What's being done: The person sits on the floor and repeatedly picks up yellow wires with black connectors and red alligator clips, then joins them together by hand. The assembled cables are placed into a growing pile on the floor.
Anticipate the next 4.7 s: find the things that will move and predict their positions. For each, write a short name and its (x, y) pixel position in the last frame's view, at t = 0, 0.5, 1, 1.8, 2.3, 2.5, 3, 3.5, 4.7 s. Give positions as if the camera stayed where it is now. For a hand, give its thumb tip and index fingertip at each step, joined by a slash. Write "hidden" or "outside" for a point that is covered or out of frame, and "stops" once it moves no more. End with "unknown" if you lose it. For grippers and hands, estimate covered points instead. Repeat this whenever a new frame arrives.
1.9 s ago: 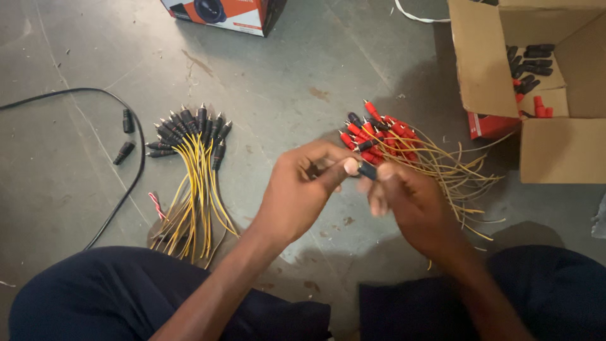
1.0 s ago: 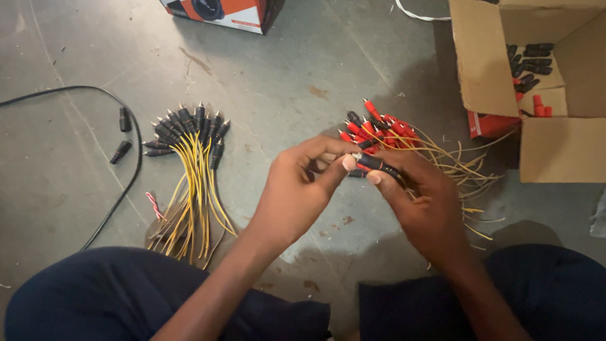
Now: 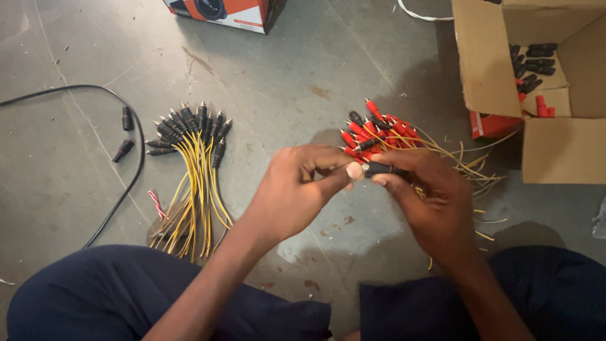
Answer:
yellow wire with black plug: (379, 169) (375, 171) (382, 179) (373, 179) (380, 179) (379, 178) (382, 182) (379, 182) (368, 175)
left hand: (358, 173)/(357, 172) (358, 174)/(362, 167) (359, 183)/(366, 162) (343, 192)/(360, 174) (341, 189)/(364, 165) (339, 191)/(360, 170) (341, 191)/(363, 170) (340, 192)/(361, 171) (345, 183)/(354, 168)
right hand: (382, 182)/(383, 160) (385, 177)/(378, 169) (396, 166)/(392, 206) (382, 183)/(382, 195) (397, 162)/(378, 196) (385, 189)/(381, 185) (380, 194)/(383, 193) (380, 191)/(382, 186) (384, 175)/(382, 176)

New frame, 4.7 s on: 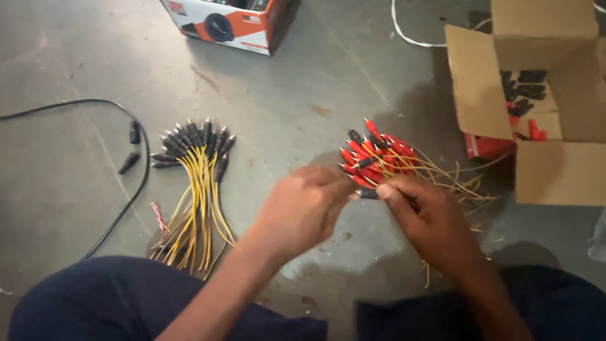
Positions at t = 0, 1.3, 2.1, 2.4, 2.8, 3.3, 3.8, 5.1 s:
yellow wire with black plug: (369, 193) (359, 154) stops
yellow wire with black plug: hidden (210, 153) (351, 183) (365, 181) (363, 180) (369, 180) (370, 183) (378, 178)
left hand: (347, 200)/(356, 186) (223, 156)/(218, 154) (329, 175)/(332, 170) (349, 177)/(346, 167) (350, 175)/(356, 164) (346, 165)/(340, 189) (348, 169)/(343, 193) (342, 162)/(339, 176)
right hand: (385, 193)/(382, 193) (366, 176)/(373, 159) (368, 180)/(359, 197) (381, 172)/(371, 200) (373, 176)/(369, 193) (367, 189)/(372, 173) (365, 194)/(370, 172) (376, 189)/(382, 170)

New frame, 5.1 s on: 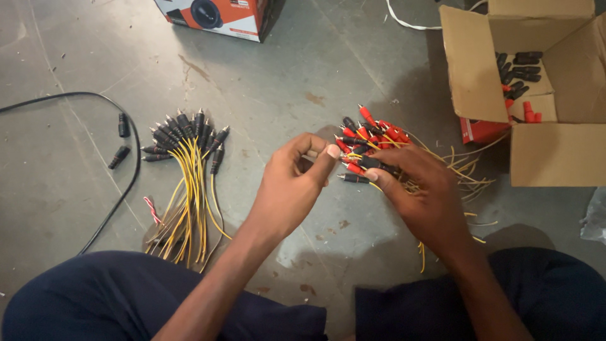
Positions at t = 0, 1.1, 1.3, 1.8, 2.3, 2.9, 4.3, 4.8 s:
yellow wire with black plug: (372, 164) (363, 170) (366, 171) (362, 167) (386, 168) (375, 138) hidden hidden
yellow wire with black plug: hidden hidden hidden hidden hidden (208, 142) (353, 174) (353, 173)
left hand: (336, 149)/(333, 164) (350, 163)/(357, 164) (349, 163)/(355, 161) (351, 162)/(358, 160) (344, 142)/(352, 135) (219, 150)/(216, 149) (339, 162)/(340, 159) (338, 149)/(322, 189)
right hand: (370, 176)/(376, 156) (377, 174)/(370, 196) (389, 165)/(361, 193) (369, 175)/(369, 186) (399, 165)/(391, 193) (375, 168)/(386, 142) (368, 171)/(358, 196) (360, 182)/(364, 167)

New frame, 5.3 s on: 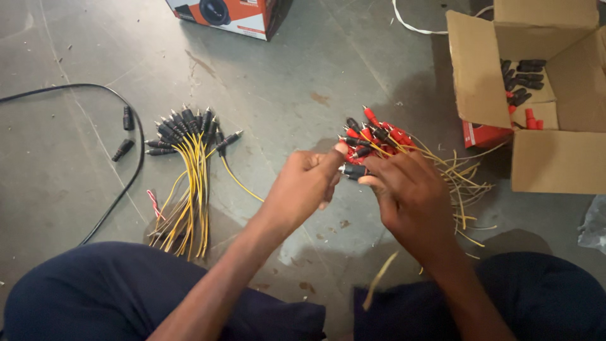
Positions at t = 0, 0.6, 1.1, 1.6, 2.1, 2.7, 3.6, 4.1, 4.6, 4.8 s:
yellow wire with black plug: (357, 170) (360, 168) (363, 167) (387, 183) (390, 188) (371, 177) (366, 177) (363, 175) (362, 183) (368, 183)
left hand: (342, 146)/(326, 187) (344, 144)/(333, 182) (330, 138)/(321, 176) (343, 148)/(337, 161) (343, 145)/(341, 159) (348, 152)/(348, 159) (355, 161)/(363, 163) (356, 157)/(357, 167) (348, 183)/(350, 176) (346, 184)/(351, 179)
right hand: (365, 180)/(371, 163) (365, 180)/(369, 163) (368, 178)/(373, 158) (360, 181)/(361, 165) (365, 177)/(363, 171) (366, 187)/(365, 160) (380, 166)/(362, 195) (375, 170)/(363, 199) (373, 189)/(367, 195) (368, 195)/(363, 180)

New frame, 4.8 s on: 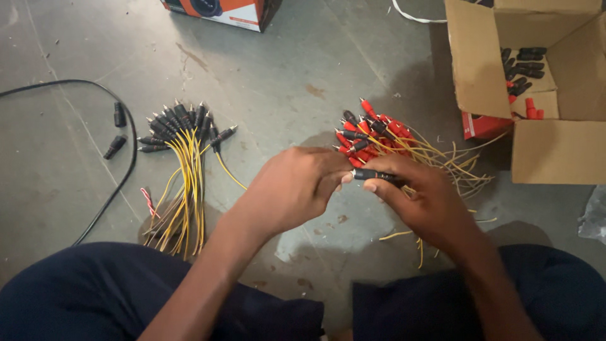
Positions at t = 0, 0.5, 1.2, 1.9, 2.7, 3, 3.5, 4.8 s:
yellow wire with black plug: (369, 175) (368, 182) (365, 180) (336, 131) stops
yellow wire with black plug: (215, 141) (215, 141) (215, 141) (215, 141) (212, 160) (237, 134) (352, 149) (365, 164)
left hand: (345, 177)/(351, 171) (340, 193)/(356, 173) (335, 186)/(354, 168) (211, 150)/(197, 147) (208, 157)/(200, 157) (244, 143)/(235, 152) (329, 170)/(321, 159) (343, 140)/(330, 176)
right hand: (368, 187)/(363, 172) (376, 170)/(385, 208) (371, 166)/(379, 198) (404, 156)/(406, 138) (395, 154)/(402, 146) (364, 171)/(374, 143) (350, 170)/(341, 174) (358, 173)/(363, 155)

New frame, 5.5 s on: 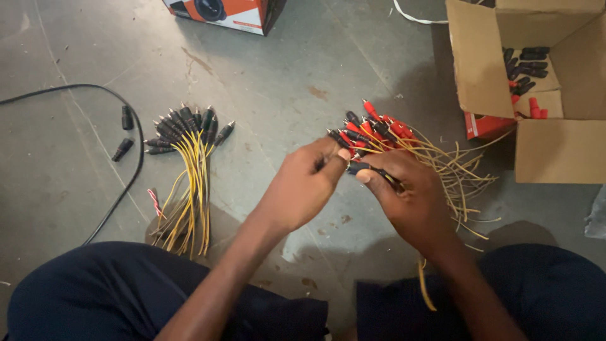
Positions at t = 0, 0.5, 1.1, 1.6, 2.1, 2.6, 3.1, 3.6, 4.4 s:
yellow wire with black plug: (365, 169) (369, 163) (383, 182) (379, 177) (362, 167) (363, 160) (364, 159) (365, 162) (356, 158)
left hand: (344, 150)/(336, 173) (333, 141)/(331, 168) (334, 138)/(337, 148) (325, 130)/(328, 138) (349, 155)/(354, 159) (349, 149)/(359, 150) (352, 148)/(363, 147) (355, 151)/(366, 149) (349, 148)/(356, 147)
right hand: (359, 176)/(364, 155) (366, 175)/(364, 151) (360, 175)/(361, 178) (363, 180)/(355, 166) (369, 180)/(369, 164) (371, 173)/(369, 169) (374, 162)/(363, 181) (377, 155)/(363, 173) (372, 160)/(359, 176)

